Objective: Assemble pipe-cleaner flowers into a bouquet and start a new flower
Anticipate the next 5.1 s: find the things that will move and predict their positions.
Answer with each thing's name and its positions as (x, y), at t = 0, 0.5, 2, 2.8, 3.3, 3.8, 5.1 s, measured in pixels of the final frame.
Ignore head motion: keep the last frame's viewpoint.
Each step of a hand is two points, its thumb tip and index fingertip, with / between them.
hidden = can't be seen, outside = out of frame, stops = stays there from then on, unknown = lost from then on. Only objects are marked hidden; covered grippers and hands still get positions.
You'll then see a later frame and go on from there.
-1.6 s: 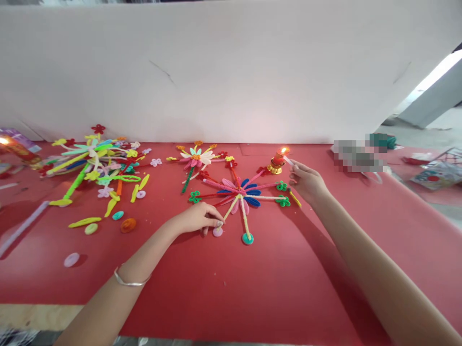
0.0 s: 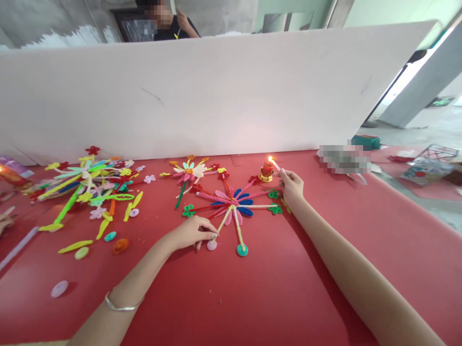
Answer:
short translucent glue stick: (276, 165) (278, 166) (220, 238) (221, 240) (220, 239) (217, 241) (215, 250)
right hand: (282, 170)/(280, 174) (284, 169)/(282, 175) (225, 237)/(226, 240) (228, 240)/(225, 244) (224, 242)/(215, 239) (215, 244)/(213, 248) (212, 242)/(215, 252)

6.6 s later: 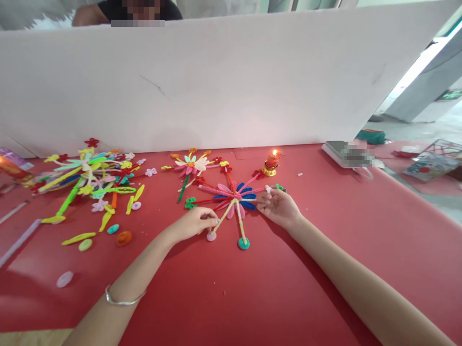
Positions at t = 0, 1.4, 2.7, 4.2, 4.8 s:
pink and blue pipe-cleaner flower: (236, 197) (234, 196) hidden (189, 164) (197, 168)
short translucent glue stick: (269, 190) (304, 176) (301, 179) (278, 195) (269, 199)
left hand: (219, 223)/(216, 228) (203, 185)/(208, 187) unknown
right hand: (267, 190)/(272, 191) (304, 179)/(306, 178) (302, 181)/(306, 182) (274, 184)/(273, 185) (263, 192)/(263, 193)

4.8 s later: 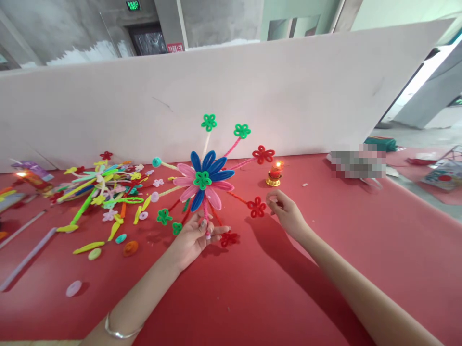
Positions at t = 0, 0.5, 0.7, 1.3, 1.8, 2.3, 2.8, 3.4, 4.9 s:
pink and blue pipe-cleaner flower: (202, 180) (215, 187) (220, 190) (222, 188) (223, 188) (215, 185) (222, 200) (226, 208) (218, 192)
short translucent glue stick: (274, 210) hidden hidden hidden hidden (245, 216) (272, 207) (275, 217) (279, 197)
left hand: (210, 226)/(205, 220) (219, 232)/(216, 227) (223, 235)/(219, 230) (219, 230)/(215, 225) (216, 229)/(213, 225) (205, 220)/(203, 219) (193, 216)/(193, 223) (186, 215)/(190, 218) (187, 211)/(190, 213)
right hand: (267, 203)/(268, 203) (245, 224)/(242, 215) (238, 235)/(235, 218) (246, 230)/(244, 215) (250, 229)/(246, 213) (252, 220)/(252, 217) (273, 199)/(271, 198) (275, 211)/(273, 203) (283, 188)/(280, 193)

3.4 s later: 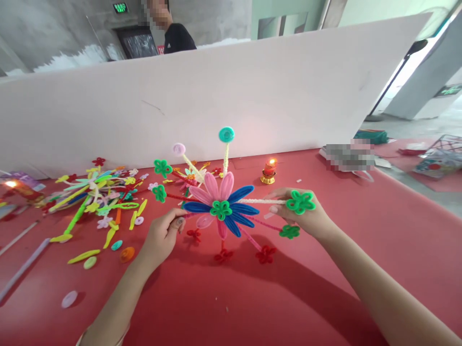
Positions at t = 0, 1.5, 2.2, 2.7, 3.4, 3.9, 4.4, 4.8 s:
pink and blue pipe-cleaner flower: (221, 209) (212, 194) (151, 172) (181, 178) (149, 164) (154, 168) (187, 186) (190, 180)
short translucent glue stick: (269, 215) (273, 195) (249, 218) stops
left hand: (181, 218)/(185, 221) (182, 215)/(184, 216) (177, 219)/(164, 225) (196, 228)/(189, 226) (166, 207)/(157, 209) (166, 203)/(161, 203) (186, 212)/(181, 213) (190, 208)/(186, 209)
right hand: (268, 210)/(266, 202) (275, 186)/(274, 191) (251, 210)/(249, 212) (252, 209)/(252, 213) stops

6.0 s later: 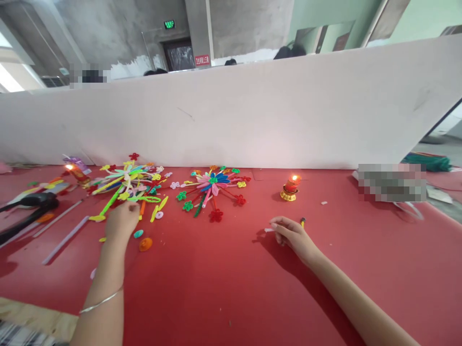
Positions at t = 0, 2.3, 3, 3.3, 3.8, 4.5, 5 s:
short translucent glue stick: (270, 230) (270, 226) (309, 192) (315, 181) (302, 181) stops
lavender pipe-cleaner stem: (66, 239) hidden (230, 224) (234, 222) stops
right hand: (271, 224)/(271, 227) (274, 226)/(277, 225) (319, 195)/(315, 195) (324, 185)/(321, 187) (311, 187)/(310, 186) stops

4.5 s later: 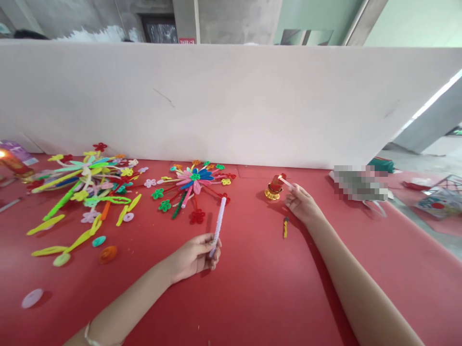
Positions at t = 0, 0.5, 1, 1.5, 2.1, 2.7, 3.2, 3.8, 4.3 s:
short translucent glue stick: (286, 183) (287, 183) (286, 184) (288, 185) (287, 184) (292, 189) (315, 201) (296, 214) (282, 225)
lavender pipe-cleaner stem: (218, 227) (219, 228) (219, 228) (220, 228) (220, 231) (219, 240) (213, 245) (211, 260) (222, 253)
left hand: (218, 244)/(218, 246) (220, 244)/(218, 247) (221, 245)/(219, 248) (221, 246)/(219, 249) (221, 247)/(222, 244) (218, 249)/(225, 242) (219, 246)/(220, 248) (224, 251)/(223, 260) (225, 252)/(223, 265)
right hand: (295, 187)/(293, 187) (293, 189)/(294, 188) (292, 190)/(293, 188) (291, 191)/(294, 188) (290, 191)/(294, 189) (294, 197)/(294, 194) (316, 209)/(313, 208) (298, 219)/(295, 222) (288, 225)/(284, 238)

